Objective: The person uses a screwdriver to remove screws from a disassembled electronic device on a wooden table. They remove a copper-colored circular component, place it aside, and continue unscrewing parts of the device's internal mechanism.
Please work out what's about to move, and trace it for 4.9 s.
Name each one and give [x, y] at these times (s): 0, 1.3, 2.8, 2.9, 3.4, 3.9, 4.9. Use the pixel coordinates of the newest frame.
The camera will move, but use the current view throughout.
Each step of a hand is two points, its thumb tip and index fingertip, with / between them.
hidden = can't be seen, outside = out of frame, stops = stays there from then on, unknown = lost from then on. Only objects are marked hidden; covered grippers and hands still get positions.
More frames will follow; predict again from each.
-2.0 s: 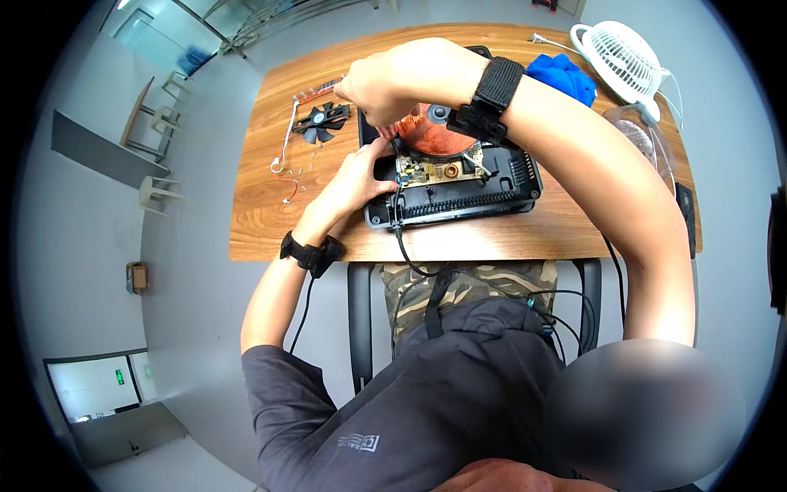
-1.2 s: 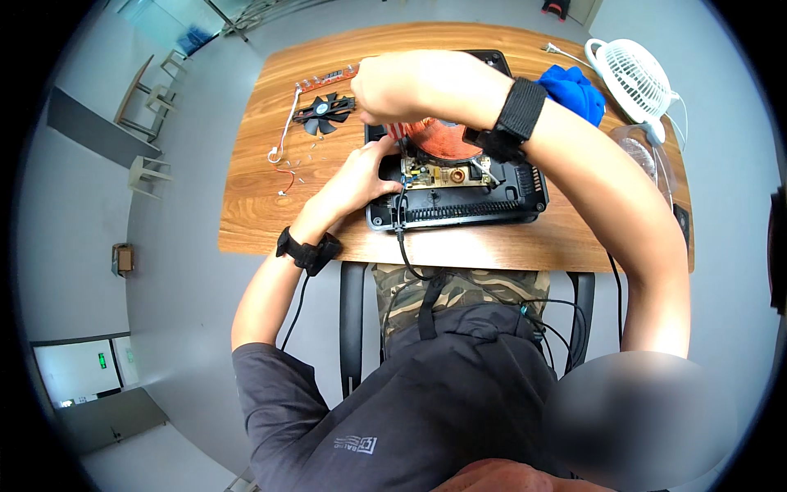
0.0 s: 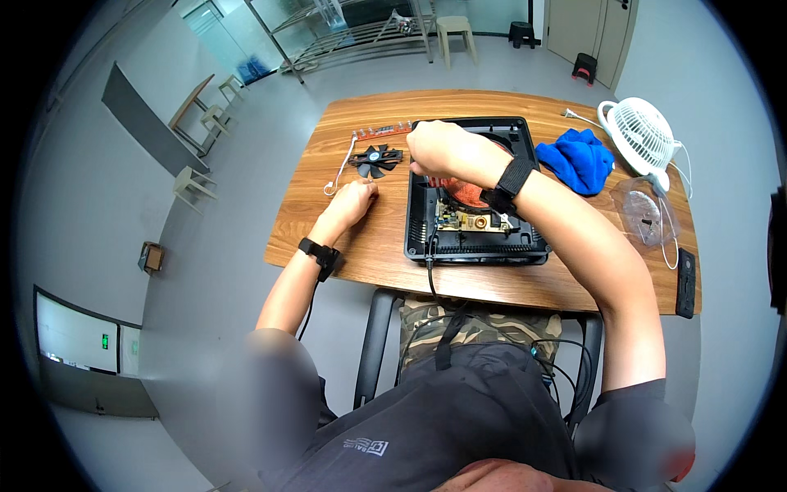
screwdriver with red and white striped handle: [434, 182] [430, 152] [446, 164] [446, 165] [448, 161] [450, 160] [452, 172]
left hand: [372, 198]/[374, 194] [410, 194]/[404, 193] [425, 198]/[416, 190] [425, 198]/[415, 190] [427, 196]/[416, 191] [425, 202]/[415, 186] [425, 228]/[432, 195]
right hand: [421, 165]/[430, 163] [433, 162]/[436, 139] [451, 170]/[459, 150] [452, 169]/[459, 151] [457, 164]/[463, 141] [457, 164]/[465, 141] [457, 175]/[460, 156]

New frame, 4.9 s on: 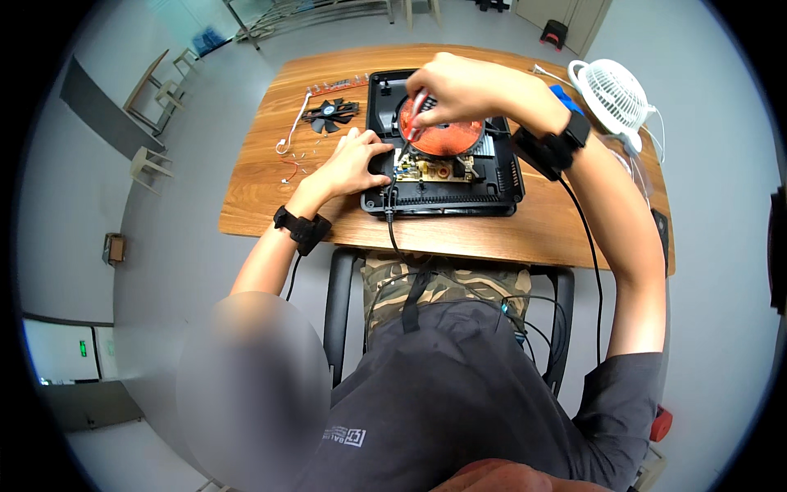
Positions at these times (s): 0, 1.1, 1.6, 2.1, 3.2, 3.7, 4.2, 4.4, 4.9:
screwdriver with red and white striped handle: [413, 117] [384, 137] [386, 139] [384, 143] [389, 148] [389, 146] [388, 146] stops
right hand: [418, 120]/[422, 101] [383, 139]/[382, 117] [387, 138]/[380, 115] [377, 142]/[383, 119] [379, 133]/[384, 131] [382, 127]/[378, 125] [387, 133]/[368, 118] [371, 126]/[371, 116] [359, 136]/[360, 123]

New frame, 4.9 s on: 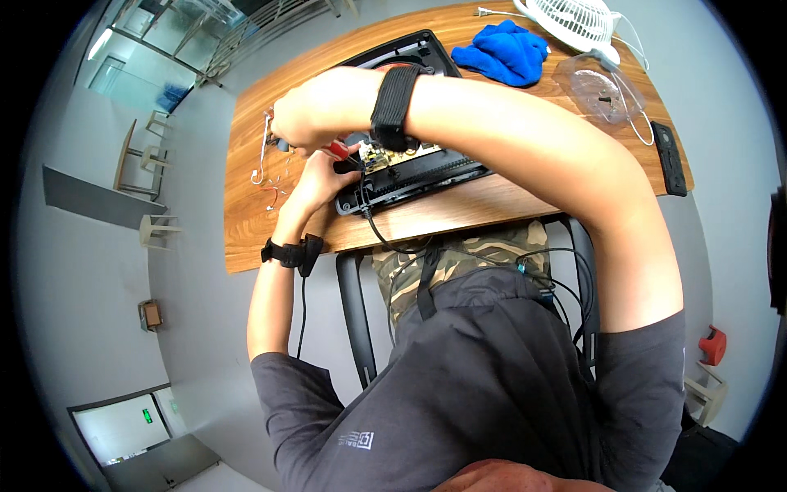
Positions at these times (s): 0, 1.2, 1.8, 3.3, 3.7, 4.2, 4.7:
screwdriver with red and white striped handle: [336, 149] [343, 145] [343, 151] [322, 119] [467, 57] [470, 74] [475, 107]
left hand: [356, 178]/[354, 149] [357, 174]/[355, 148] [356, 170]/[353, 150] [359, 171]/[357, 145] [366, 168]/[363, 147] stops
right hand: [308, 148]/[306, 134] [311, 142]/[316, 128] [313, 143]/[314, 134] [309, 111]/[329, 84] [501, 47]/[526, 55] [490, 66]/[511, 65] [510, 110]/[525, 101]

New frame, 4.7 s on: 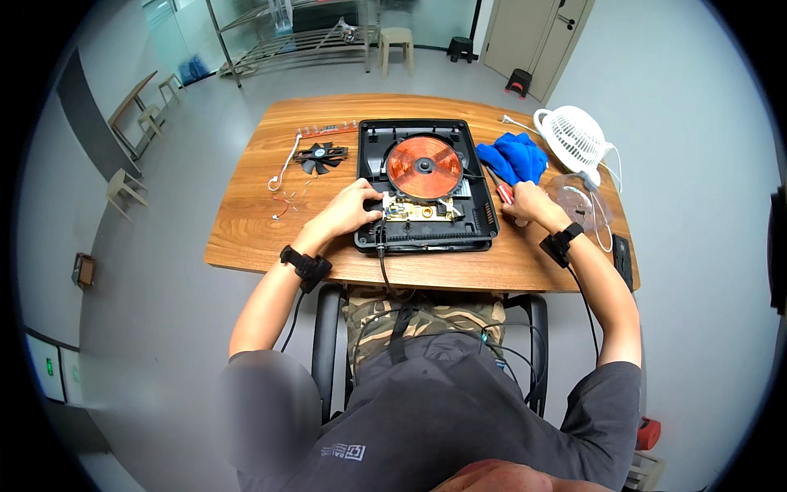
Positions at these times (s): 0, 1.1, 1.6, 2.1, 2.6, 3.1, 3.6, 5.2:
round copper induction coil: [424, 166] [425, 167] [423, 167] [429, 187] [430, 190] [430, 192] [432, 193] [425, 192]
left hand: [381, 216]/[382, 197] [380, 182]/[374, 170] [390, 172]/[382, 157] [391, 191]/[384, 177] [395, 201]/[384, 180] [404, 224]/[389, 184] [404, 231]/[388, 186] [400, 232]/[376, 188]
right hand: [506, 206]/[519, 201] [450, 160]/[455, 147] [447, 162]/[450, 152] [453, 175]/[457, 168] [455, 180]/[457, 170] [461, 179]/[458, 170] [465, 190]/[462, 171] [460, 179]/[459, 173]

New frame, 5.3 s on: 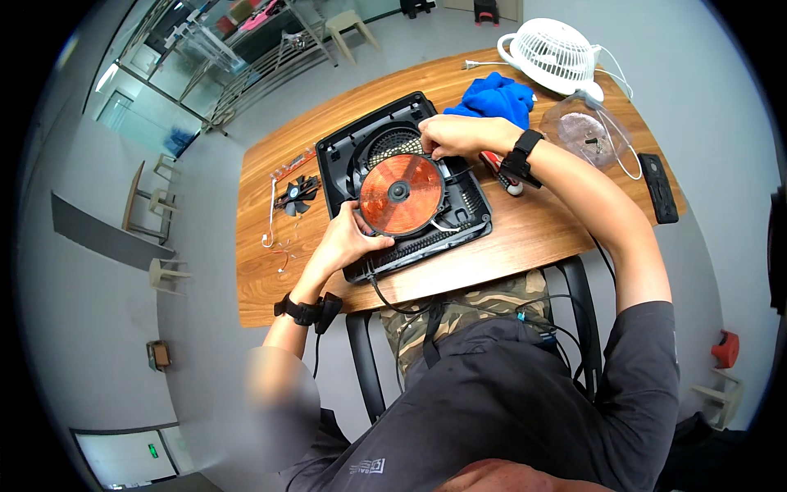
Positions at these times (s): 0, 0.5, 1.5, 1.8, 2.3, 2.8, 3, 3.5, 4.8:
screwdriver with red and white striped handle: [498, 170] [498, 170] [498, 170] [498, 170] [484, 166] [486, 161] [485, 162] [485, 142] [371, 220]
left hand: [392, 244]/[356, 205] [391, 246]/[353, 211] [389, 244]/[352, 211] [348, 217]/[337, 212] [278, 242]/[276, 234] [291, 249]/[293, 244] [294, 248]/[297, 247] [297, 235]/[296, 231] [349, 205]/[349, 201]
right hand: [436, 158]/[431, 151] [430, 157]/[423, 153] [433, 150]/[422, 144] [469, 140]/[474, 129] [498, 172]/[502, 144] [500, 165]/[508, 147] [499, 165]/[507, 147] [502, 136]/[511, 124] [412, 184]/[419, 169]

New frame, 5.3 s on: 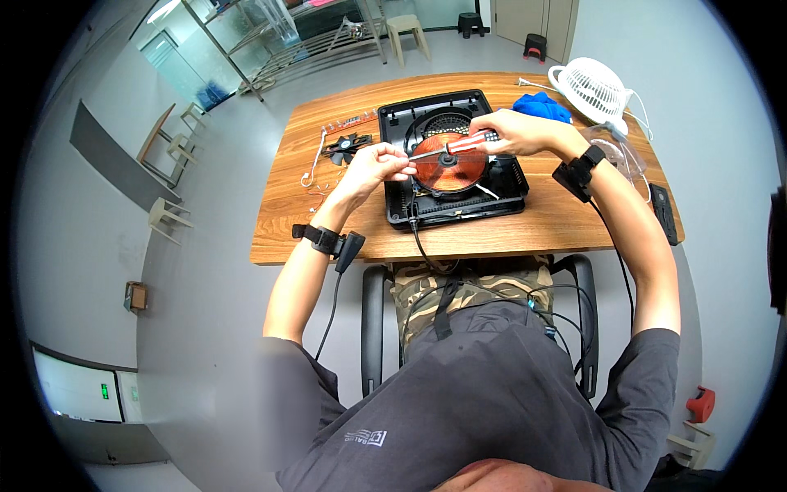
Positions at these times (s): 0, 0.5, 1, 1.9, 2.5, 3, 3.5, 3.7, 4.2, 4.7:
screwdriver with red and white striped handle: [460, 145] [462, 145] [468, 145] [465, 149] [449, 153] [428, 161] [425, 158] [425, 161] [429, 162] [432, 166]
left hand: [405, 159]/[406, 158] [411, 162]/[412, 159] [422, 172]/[424, 155] [435, 204]/[435, 164] [436, 204]/[435, 164] [434, 203]/[431, 176] stops
right hand: [476, 151]/[479, 142] [478, 148]/[478, 139] [485, 146]/[485, 137] [483, 150]/[475, 134] [464, 151]/[462, 132] [414, 154]/[434, 136] [430, 163]/[424, 131] [425, 149]/[430, 131] [423, 150]/[431, 125] [411, 154]/[439, 138]

